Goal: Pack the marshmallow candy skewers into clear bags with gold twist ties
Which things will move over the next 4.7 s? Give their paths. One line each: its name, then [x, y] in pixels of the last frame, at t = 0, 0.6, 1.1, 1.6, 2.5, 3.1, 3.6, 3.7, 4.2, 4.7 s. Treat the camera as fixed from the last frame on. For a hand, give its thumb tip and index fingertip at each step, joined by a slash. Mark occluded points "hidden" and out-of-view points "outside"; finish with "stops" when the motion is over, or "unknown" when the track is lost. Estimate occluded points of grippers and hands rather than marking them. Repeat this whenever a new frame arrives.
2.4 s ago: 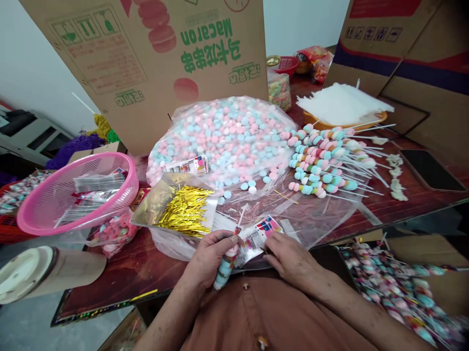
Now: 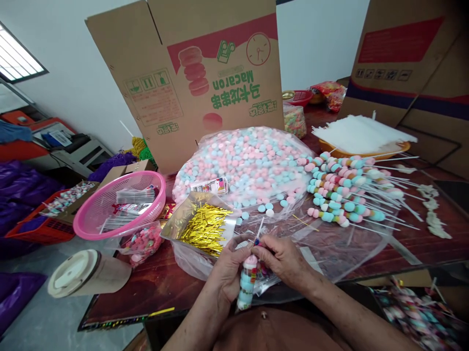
wrapped marshmallow skewer: [248, 277] [240, 282] [236, 204] hidden hidden hidden hidden hidden hidden hidden
pink and blue marshmallow skewer: [328, 216] [328, 216] [328, 216] [328, 216] [328, 216] [330, 214] [312, 234] [310, 240] [328, 229] [328, 236]
clear printed candy bag: hidden hidden [286, 256] [286, 256] [268, 254] [263, 237] [263, 243] stops
left hand: [257, 246]/[252, 240] [196, 216]/[233, 215] [259, 234]/[261, 242] [269, 251]/[258, 239] [272, 250]/[269, 256] [262, 240]/[265, 247] [264, 248]/[271, 241] stops
right hand: [255, 250]/[263, 262] [266, 253]/[269, 267] [267, 249]/[274, 260] outside [278, 246]/[288, 254] [354, 221]/[347, 224] [357, 237]/[337, 230] [355, 240]/[333, 234] [368, 241]/[348, 231] [369, 245]/[350, 233]

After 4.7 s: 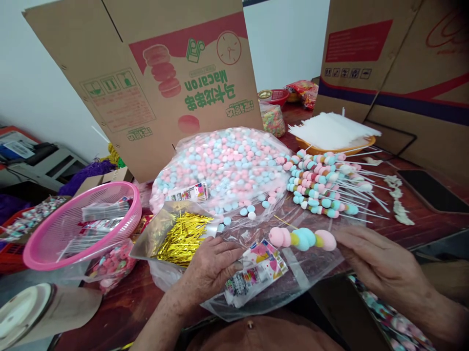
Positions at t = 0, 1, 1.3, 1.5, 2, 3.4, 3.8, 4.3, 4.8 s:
pink and blue marshmallow skewer: [303, 239] [276, 263] [263, 269] [261, 265] [224, 245] [219, 246] [219, 251] [227, 252] [225, 250]
clear printed candy bag: [240, 258] [250, 265] [257, 268] [258, 265] [226, 246] [220, 248] [221, 253] [226, 252] [225, 251]
left hand: [240, 266]/[248, 254] [259, 286]/[257, 247] [271, 296]/[263, 266] [272, 291]/[272, 256] [197, 226]/[195, 222] [201, 220]/[208, 225] [193, 219]/[204, 229] [195, 221]/[214, 229] [196, 219]/[214, 228]
right hand: [340, 247]/[322, 237] [309, 269]/[299, 274] [274, 274]/[271, 277] [271, 269]/[268, 271] [251, 265]/[258, 281] [247, 275]/[257, 294] [241, 277]/[243, 289] [245, 263]/[248, 275] [241, 263]/[252, 281]

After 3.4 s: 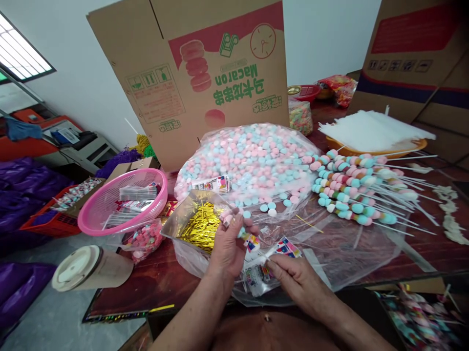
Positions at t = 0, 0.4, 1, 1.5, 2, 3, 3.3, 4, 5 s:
pink and blue marshmallow skewer: [243, 234] [243, 239] [249, 240] [247, 239] [249, 238] [250, 214] [248, 213] [250, 215] [254, 241]
clear printed candy bag: [244, 236] [244, 241] [249, 240] [247, 239] [249, 238] [250, 215] [248, 214] [250, 216] [254, 241]
left hand: [230, 206]/[235, 212] [220, 205]/[230, 216] [221, 208]/[239, 217] [223, 206]/[239, 216] [222, 211]/[242, 216] [257, 241]/[252, 234] [257, 242]/[256, 230] [254, 238]/[251, 232] [259, 253]/[261, 233]
right hand: [270, 264]/[279, 283] [264, 265]/[265, 276] [268, 253]/[269, 265] [264, 253]/[273, 271] [267, 251]/[269, 261] [273, 248]/[273, 261] [273, 251]/[269, 259] [273, 248]/[270, 254] [281, 248]/[277, 256]

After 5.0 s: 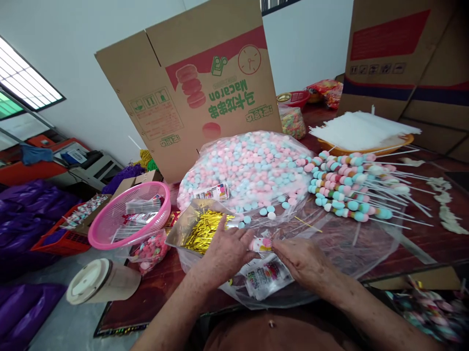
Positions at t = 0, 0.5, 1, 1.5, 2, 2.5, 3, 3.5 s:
pink and blue marshmallow skewer: [253, 244] [248, 250] [236, 260] [230, 279] [215, 293] [187, 287] [194, 279] [209, 284]
clear printed candy bag: [253, 244] [248, 250] [236, 260] [230, 279] [215, 293] [187, 287] [194, 282] [209, 287]
gold twist tie: hidden hidden hidden hidden hidden hidden [209, 241] [210, 258]
left hand: [258, 255]/[258, 236] [255, 241]/[258, 253] [247, 246]/[251, 258] [243, 264]/[247, 275] [228, 289]/[227, 296] [189, 269]/[194, 274] [195, 254]/[198, 258] [210, 262]/[217, 260]
right hand: [278, 249]/[276, 258] [262, 246]/[261, 246] [273, 225]/[276, 230] [251, 232]/[249, 237] [234, 278]/[234, 285] [216, 232]/[218, 236] [210, 242]/[215, 250] [212, 259]/[218, 268]

